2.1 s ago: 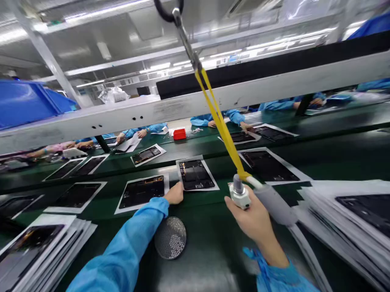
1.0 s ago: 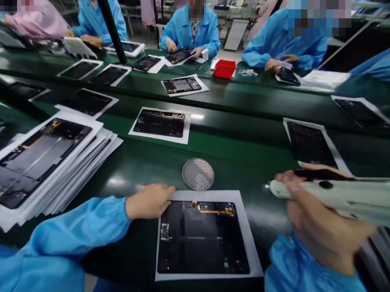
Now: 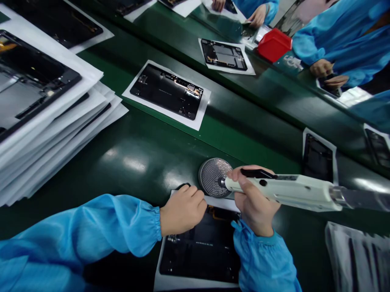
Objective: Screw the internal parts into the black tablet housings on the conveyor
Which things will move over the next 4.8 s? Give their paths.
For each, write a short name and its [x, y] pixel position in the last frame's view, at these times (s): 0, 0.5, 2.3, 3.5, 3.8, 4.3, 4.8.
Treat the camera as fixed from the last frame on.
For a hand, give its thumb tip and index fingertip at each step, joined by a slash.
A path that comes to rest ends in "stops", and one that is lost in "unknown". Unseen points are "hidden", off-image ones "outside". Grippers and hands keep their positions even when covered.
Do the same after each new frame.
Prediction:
white electric screwdriver: [286, 191] [332, 225] [293, 244] [296, 196] [291, 193] [288, 193] [307, 253]
left hand: [201, 205]/[197, 207] [200, 206]/[197, 209] [205, 222]/[202, 214] [208, 224]/[208, 212] [209, 226]/[208, 212] [208, 226]/[208, 212] [207, 221]/[202, 214]
right hand: [239, 176]/[246, 170] [269, 197]/[279, 187] [234, 216]/[239, 209] [245, 178]/[254, 170] [242, 175]/[250, 170] [243, 175]/[251, 170] [240, 222]/[249, 212]

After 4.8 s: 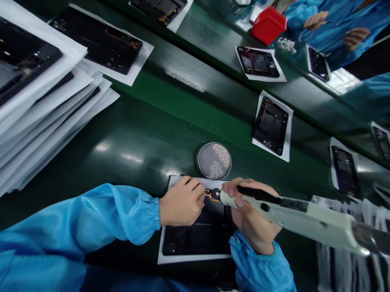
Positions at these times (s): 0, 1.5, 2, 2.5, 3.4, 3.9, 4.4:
white electric screwdriver: [296, 217] [272, 205] [334, 181] [360, 187] [349, 178] outside outside
black tablet housing on white sheet: [199, 225] [198, 224] [199, 215] [186, 168] [161, 76] stops
black tablet housing on white sheet: [271, 125] [271, 125] [271, 125] [271, 125] [310, 113] [384, 139] [245, 234]
left hand: [205, 203]/[200, 198] [202, 200]/[198, 197] [188, 190]/[192, 190] unknown
right hand: [236, 198]/[244, 187] [226, 192]/[229, 186] [294, 171]/[311, 162] [332, 174]/[326, 168] [331, 171]/[323, 161] outside [375, 213]/[386, 196]

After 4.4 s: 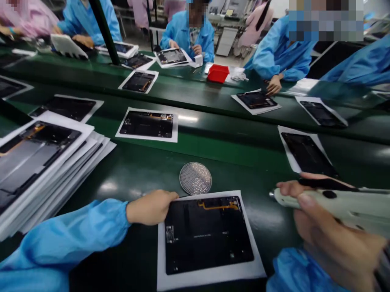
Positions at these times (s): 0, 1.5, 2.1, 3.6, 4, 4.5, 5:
white electric screwdriver: [338, 207] [252, 193] [244, 197] [232, 195] [238, 168] [232, 168] [231, 167]
black tablet housing on white sheet: [207, 233] [195, 233] [194, 237] stops
left hand: [165, 205]/[176, 207] [189, 205]/[188, 209] [197, 205]/[194, 206] [195, 214]/[194, 212] [196, 214]/[196, 210] [196, 211]/[198, 208] [196, 215]/[199, 204]
right hand: [298, 192]/[307, 177] [221, 188]/[223, 177] [210, 193]/[212, 183] [203, 197]/[203, 189] [211, 170]/[215, 161] [204, 168]/[210, 161] [203, 168]/[208, 164]

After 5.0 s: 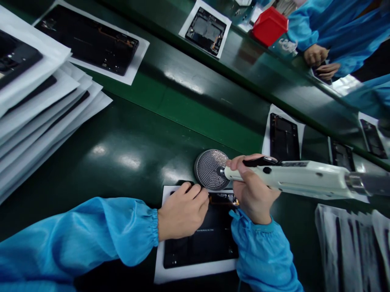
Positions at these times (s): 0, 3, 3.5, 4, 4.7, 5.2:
white electric screwdriver: [292, 178] hidden hidden outside outside outside
black tablet housing on white sheet: [201, 231] [177, 173] [163, 85] [141, 71] stops
black tablet housing on white sheet: [285, 140] [285, 140] [285, 140] [279, 123] [279, 121] [307, 143]
left hand: [205, 208]/[208, 196] [195, 143]/[194, 146] [211, 96]/[209, 89] [219, 131]/[217, 124] [216, 119]/[211, 117] [238, 128]/[227, 98]

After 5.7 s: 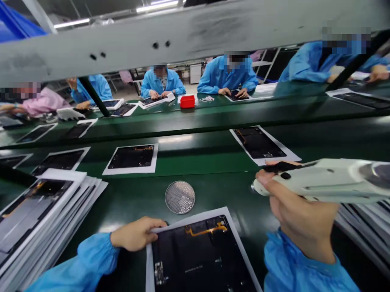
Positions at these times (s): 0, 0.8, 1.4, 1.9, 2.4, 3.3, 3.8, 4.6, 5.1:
white electric screwdriver: [317, 182] [199, 180] [197, 180] [196, 181] [197, 181] [217, 208] [210, 209] [207, 214] [198, 181]
black tablet housing on white sheet: [200, 260] [168, 252] [168, 252] [169, 253] [166, 252] [179, 261] stops
left hand: [159, 238]/[168, 236] [175, 229]/[177, 231] [175, 230]/[176, 234] [175, 231]/[176, 234] [175, 227]/[174, 232] [193, 227]/[190, 230] [193, 236]/[191, 238] [193, 237]/[192, 239] [192, 236]/[193, 234]
right hand: [259, 174]/[274, 166] [183, 185]/[186, 177] [182, 185]/[185, 180] [181, 185]/[184, 180] [183, 186]/[185, 178] [194, 214]/[196, 203] [191, 214]/[192, 203] [188, 218]/[188, 211] [183, 188]/[186, 180]

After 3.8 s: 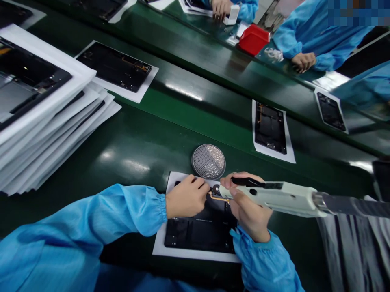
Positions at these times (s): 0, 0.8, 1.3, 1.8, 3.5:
white electric screwdriver: [271, 197] [264, 200] [270, 161] [264, 158] hidden
right hand: [231, 187]/[237, 177] [223, 188]/[227, 183] [233, 156]/[242, 150] [228, 154]/[235, 147] unknown

